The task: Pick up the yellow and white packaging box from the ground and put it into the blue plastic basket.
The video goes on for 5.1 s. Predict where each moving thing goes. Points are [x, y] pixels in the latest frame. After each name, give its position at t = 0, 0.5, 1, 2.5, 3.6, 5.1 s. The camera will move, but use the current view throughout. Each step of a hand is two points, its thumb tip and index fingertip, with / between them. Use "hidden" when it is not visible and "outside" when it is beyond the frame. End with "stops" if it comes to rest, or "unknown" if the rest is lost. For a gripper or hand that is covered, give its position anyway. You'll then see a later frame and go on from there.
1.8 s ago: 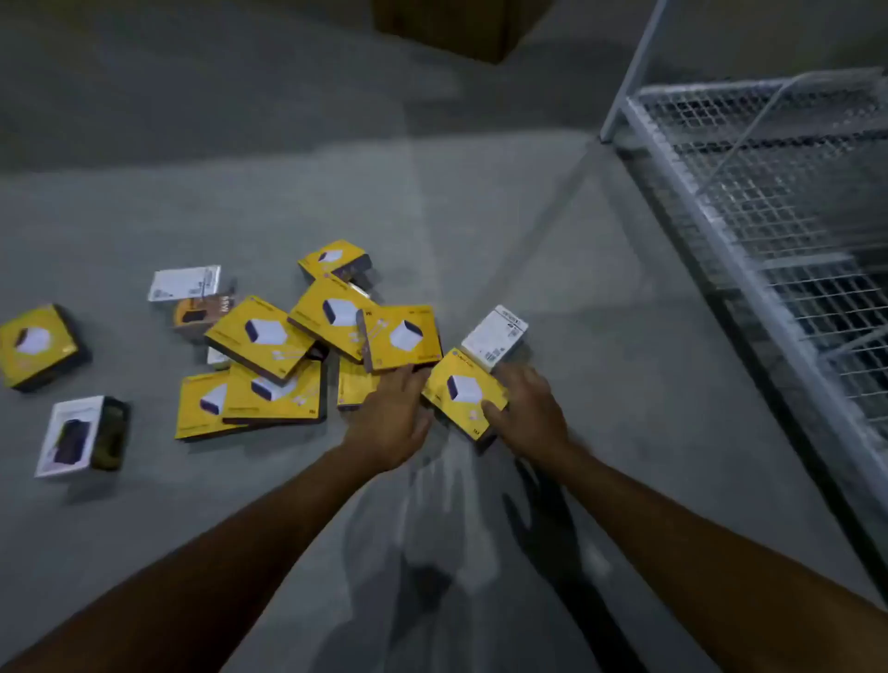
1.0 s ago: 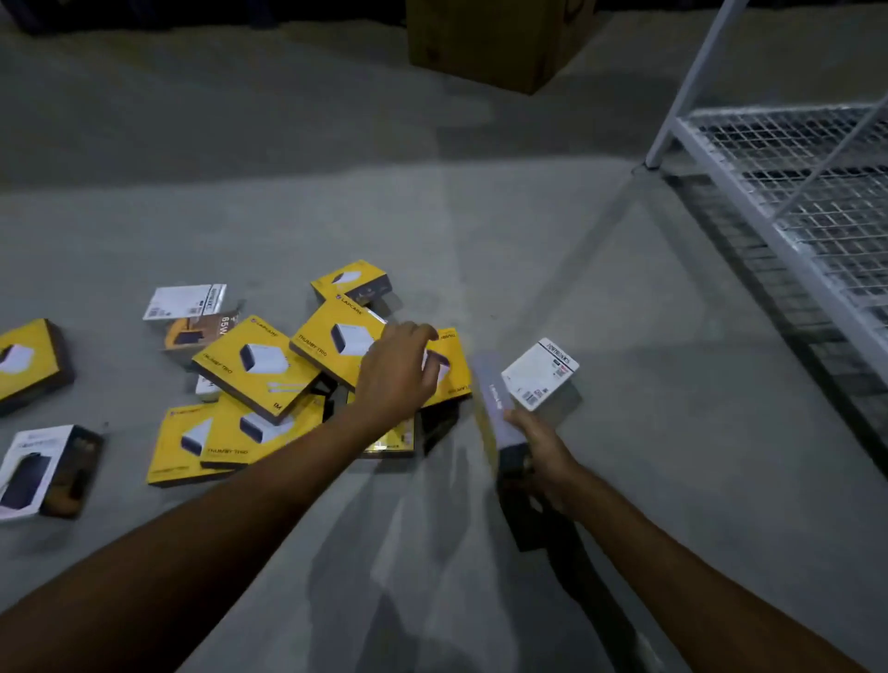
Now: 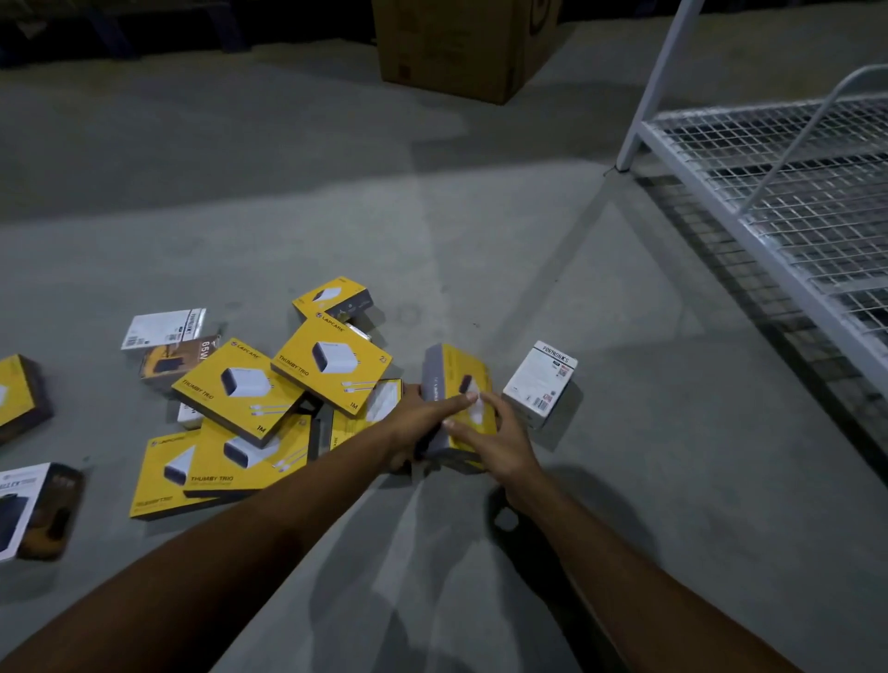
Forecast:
yellow charger box: [462, 398] [434, 370] [416, 364] hidden hidden hidden
yellow charger box: [434, 395] [408, 385] [385, 382] hidden hidden hidden
white and brown 65W charger box: [540, 380] [547, 368] [519, 356] hidden hidden hidden
left hand: [480, 395]/[457, 401] [439, 374]/[425, 382] [423, 360]/[385, 371] unknown
right hand: [438, 419]/[469, 398] [501, 383]/[546, 360] [537, 357]/[515, 360] unknown

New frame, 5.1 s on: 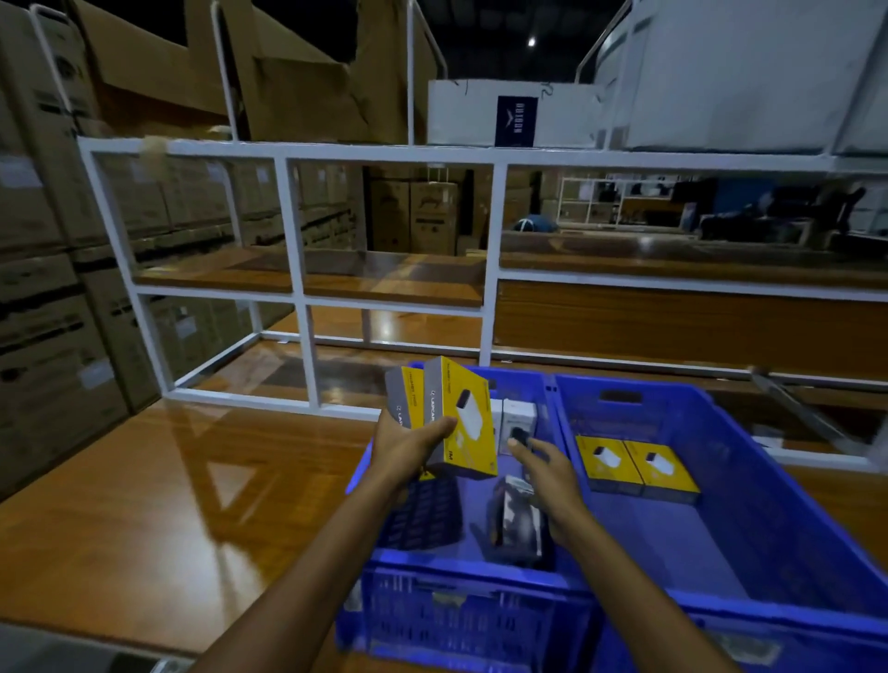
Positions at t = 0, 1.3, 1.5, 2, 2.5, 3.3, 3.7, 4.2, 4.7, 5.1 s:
yellow charger box: [462, 415] [702, 463] [717, 530] [719, 561] [719, 561] hidden hidden hidden hidden hidden
yellow charger box: [408, 409] [636, 459] [664, 543] [633, 534] [633, 534] hidden hidden hidden hidden hidden
white and brown 65W charger box: [516, 519] [481, 513] [475, 512] [475, 512] [475, 512] hidden hidden hidden hidden hidden
left hand: [454, 422]/[430, 407] [655, 447]/[659, 452] [676, 441]/[638, 439] [636, 473]/[644, 476] [534, 644]/[557, 656] unknown
right hand: [510, 440]/[525, 436] [727, 462]/[725, 473] [754, 471]/[758, 477] [696, 489]/[692, 499] [611, 599]/[620, 620] unknown

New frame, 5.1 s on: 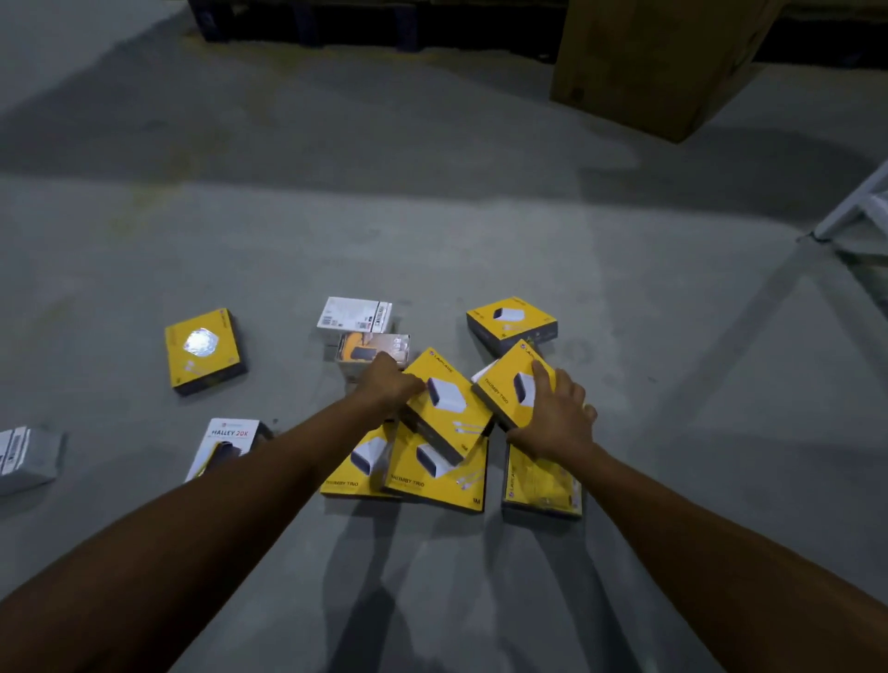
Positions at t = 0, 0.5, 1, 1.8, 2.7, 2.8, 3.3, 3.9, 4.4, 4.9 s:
yellow charger box: [444, 402] [388, 398] [337, 398] [371, 386] [410, 360] [414, 355] outside hidden hidden hidden
yellow charger box: [519, 389] [429, 370] [395, 389] [429, 390] [469, 354] [468, 348] outside hidden hidden hidden
white and brown 65W charger box: [228, 451] [228, 451] [228, 451] [272, 361] [377, 326] [388, 322] outside hidden hidden hidden
left hand: [427, 389]/[407, 380] [396, 352]/[394, 354] [315, 350]/[333, 356] [267, 338]/[292, 351] [376, 310]/[407, 319] [391, 306]/[413, 315] unknown
right hand: [504, 435]/[540, 362] [419, 357]/[452, 325] [393, 379]/[378, 380] [426, 376]/[416, 374] [474, 326]/[453, 331] [478, 317]/[452, 321] unknown

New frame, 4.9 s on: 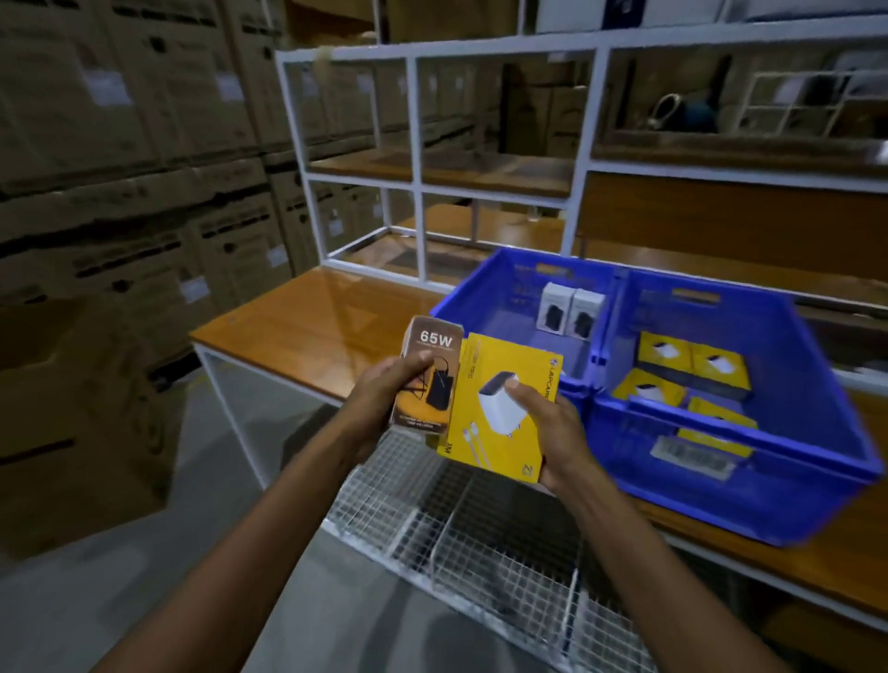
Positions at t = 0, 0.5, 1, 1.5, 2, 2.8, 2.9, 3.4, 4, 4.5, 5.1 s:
yellow charger box: [438, 441] [515, 327] [568, 334] [679, 355] [685, 399] [685, 399] [685, 399] hidden hidden hidden hidden
yellow charger box: [502, 407] [562, 319] [618, 317] [723, 362] [745, 414] [745, 414] [745, 414] hidden hidden hidden hidden
white and brown 65W charger box: [427, 375] [495, 302] [482, 346] [482, 346] [482, 346] [482, 346] [482, 346] hidden hidden hidden hidden
left hand: [433, 360]/[443, 372] [494, 280]/[499, 295] [567, 312]/[564, 323] [676, 322]/[665, 322] [693, 345]/[685, 344] [522, 380]/[530, 392] [468, 411]/[481, 430] outside outside outside outside
right hand: [508, 385]/[500, 384] [573, 306]/[573, 310] [636, 303]/[617, 309] [745, 348]/[731, 349] [753, 363]/[762, 363] [578, 378]/[577, 383] [541, 412]/[540, 419] outside outside outside outside

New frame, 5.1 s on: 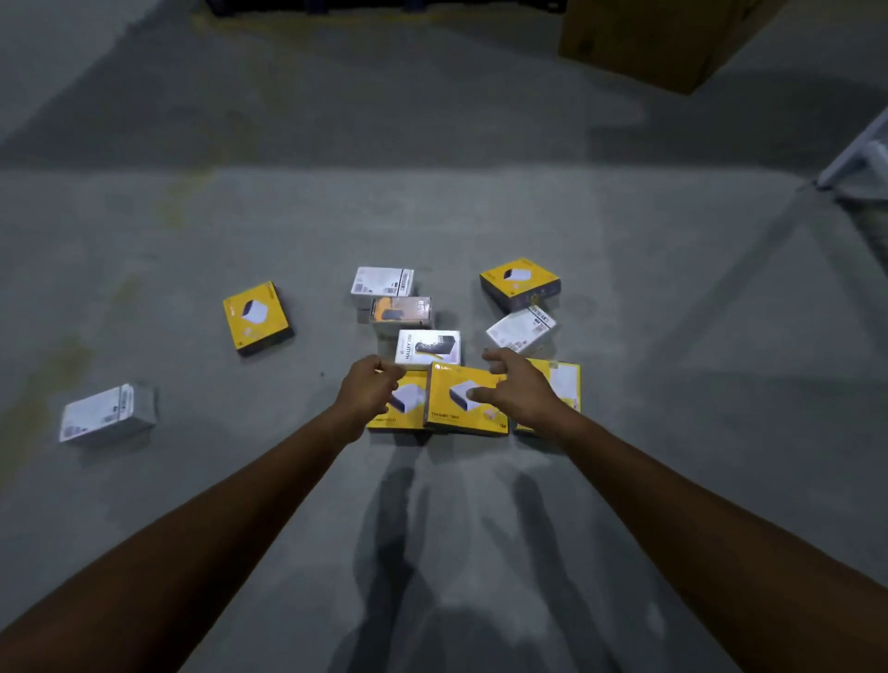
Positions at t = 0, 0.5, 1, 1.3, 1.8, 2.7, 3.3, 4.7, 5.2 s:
yellow charger box: [468, 398] [463, 397] [467, 406] [462, 371] [459, 364] [505, 335] [509, 308] [538, 201] hidden
white and brown 65W charger box: [401, 314] [401, 314] [401, 314] [401, 310] [415, 346] [413, 314] [412, 294] [420, 190] hidden
white and brown 65W charger box: [427, 348] [427, 348] [427, 348] [427, 348] [420, 387] [451, 345] [466, 316] [485, 228] hidden
left hand: [403, 372]/[398, 381] [407, 358]/[397, 341] [431, 376]/[422, 302] [421, 368]/[414, 297] [434, 360]/[408, 347] [400, 284]/[436, 301] [396, 273]/[444, 287] [398, 128]/[461, 172] unknown
right hand: [464, 398]/[482, 361] [460, 428]/[464, 351] [463, 424]/[476, 373] [466, 361]/[474, 358] [484, 349]/[474, 348] [518, 324]/[492, 330] [522, 308]/[492, 312] [472, 218]/[554, 182] unknown

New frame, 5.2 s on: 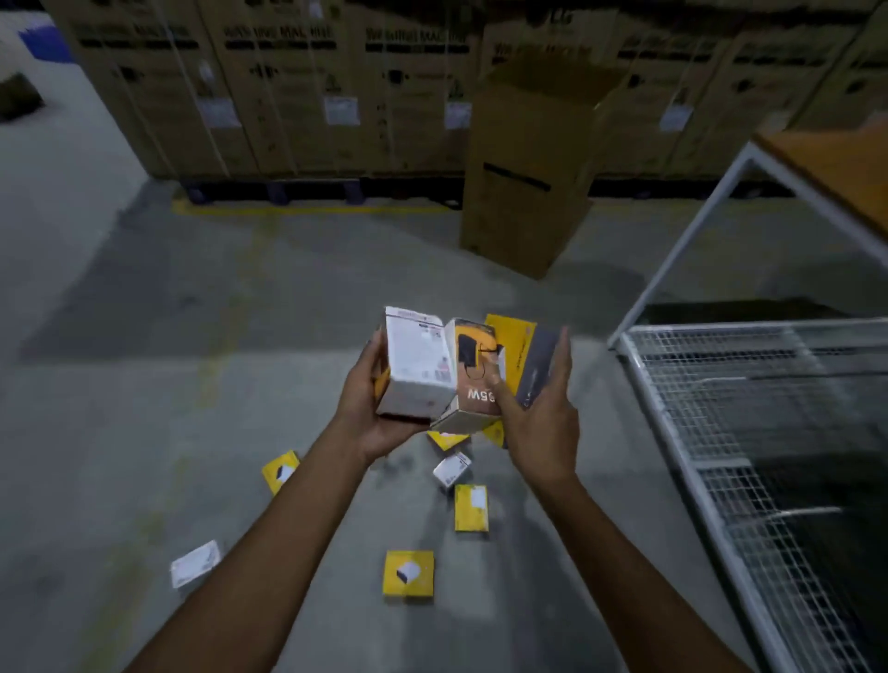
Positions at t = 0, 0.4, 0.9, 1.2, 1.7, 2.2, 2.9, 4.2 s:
yellow charger box: [519, 364] [753, 348] outside outside hidden outside outside hidden
white and brown 65W charger box: [415, 364] [610, 316] outside outside outside outside outside hidden
white and brown 65W charger box: [472, 375] [644, 371] outside outside outside outside outside hidden
left hand: [387, 331]/[431, 340] [600, 251]/[650, 289] outside outside outside outside outside outside
right hand: [494, 369]/[565, 328] [747, 352]/[747, 320] outside outside outside outside unknown

